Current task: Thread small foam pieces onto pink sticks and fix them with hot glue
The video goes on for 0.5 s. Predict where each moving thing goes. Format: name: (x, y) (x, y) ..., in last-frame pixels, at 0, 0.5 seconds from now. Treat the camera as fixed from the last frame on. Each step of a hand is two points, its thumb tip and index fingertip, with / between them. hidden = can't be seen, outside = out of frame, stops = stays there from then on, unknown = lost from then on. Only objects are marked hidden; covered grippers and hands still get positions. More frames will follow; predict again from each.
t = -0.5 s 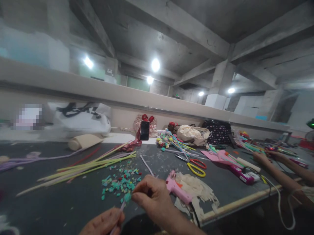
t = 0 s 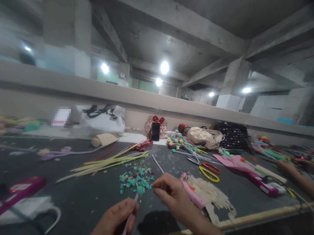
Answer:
right hand: (157, 191)/(154, 192) (160, 190)/(161, 198)

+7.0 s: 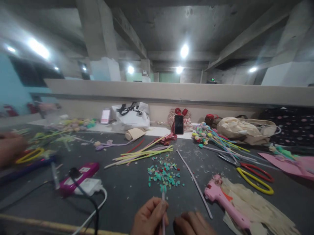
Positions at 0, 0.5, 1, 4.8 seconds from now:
pink stick with teal foam tip: hidden (167, 194) (168, 200) (178, 201)

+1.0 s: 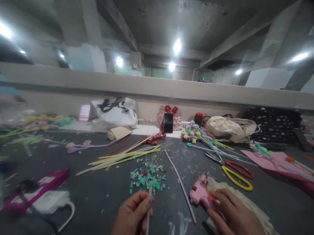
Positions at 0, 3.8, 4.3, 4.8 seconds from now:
pink stick with teal foam tip: (149, 211) (160, 212) (157, 215) (157, 214)
pink hot glue gun: (206, 198) hidden hidden (195, 208)
left hand: (154, 196)/(151, 208) (162, 195)/(162, 195) (158, 192)/(158, 203) (159, 196)/(160, 208)

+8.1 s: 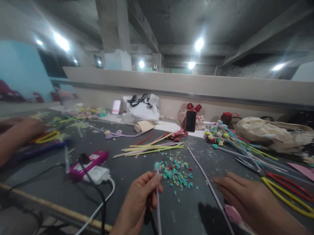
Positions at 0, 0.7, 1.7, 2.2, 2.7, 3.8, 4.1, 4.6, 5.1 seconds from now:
pink stick with teal foam tip: (158, 201) (157, 195) (158, 195) (158, 197) (169, 200) (183, 205) (180, 205) stops
small teal foam piece: hidden hidden hidden (185, 170) (185, 173) (187, 189) (183, 185) (184, 189) (195, 180)
left hand: (160, 174)/(160, 187) (161, 179)/(158, 191) (161, 181)/(160, 196) (161, 180)/(161, 195) (172, 176)/(172, 191) (186, 186)/(185, 199) (181, 180)/(183, 198) (184, 183)/(185, 203) (187, 189)/(188, 201)

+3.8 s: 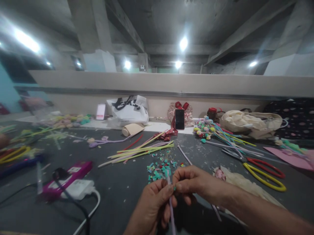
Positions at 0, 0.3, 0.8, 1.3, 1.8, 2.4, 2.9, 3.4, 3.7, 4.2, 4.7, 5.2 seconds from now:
pink stick with teal foam tip: (171, 205) (168, 205) (168, 205) (169, 206) (171, 210) (171, 210) (168, 207) (166, 210) (165, 212) (171, 212) (171, 213) (169, 207)
small teal foam piece: (174, 188) (171, 185) (173, 188) (182, 178) (182, 184) (181, 183) (180, 182) (181, 185) (182, 187) (184, 190) (185, 192) (178, 178)
left hand: (174, 185)/(174, 198) (169, 180)/(172, 197) (171, 183)/(173, 202) (175, 188)/(177, 200) (178, 192)/(179, 205) (180, 193)/(179, 206) (174, 190)/(177, 203) (175, 194)/(176, 209) (176, 196)/(177, 210) (177, 198)/(180, 214) (179, 200)/(180, 214) (173, 189)/(176, 199)
right hand: (177, 189)/(178, 193) (174, 183)/(174, 188) (177, 189)/(175, 192) (187, 180)/(186, 183) (185, 185)/(184, 188) (186, 185)/(182, 190) (190, 184)/(181, 173) (185, 206)/(174, 188) (184, 204)/(174, 190) (185, 206)/(175, 190) (182, 203)/(175, 189) (191, 194)/(185, 189)

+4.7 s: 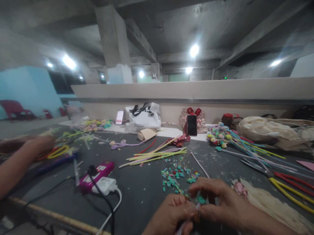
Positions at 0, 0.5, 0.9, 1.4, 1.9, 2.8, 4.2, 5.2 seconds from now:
pink stick with teal foam tip: (187, 219) (185, 213) (186, 217) (186, 217) (186, 216) (186, 218) (186, 217) (197, 217)
small teal foam piece: (201, 199) (194, 184) (196, 194) (198, 197) (197, 196) (197, 196) (193, 185) (203, 202)
left hand: (195, 208)/(196, 222) (188, 195)/(191, 206) (192, 202)/(193, 220) (191, 203)/(193, 222) (191, 203)/(192, 221) (189, 201)/(192, 220) (192, 197)/(187, 206) (201, 218)/(197, 224)
right hand: (199, 210)/(191, 196) (207, 202)/(200, 196) (201, 212)/(190, 188) (199, 212)/(191, 198) (196, 213)/(189, 197) (201, 204)/(191, 188) (237, 146)/(244, 158) (205, 215)/(197, 205)

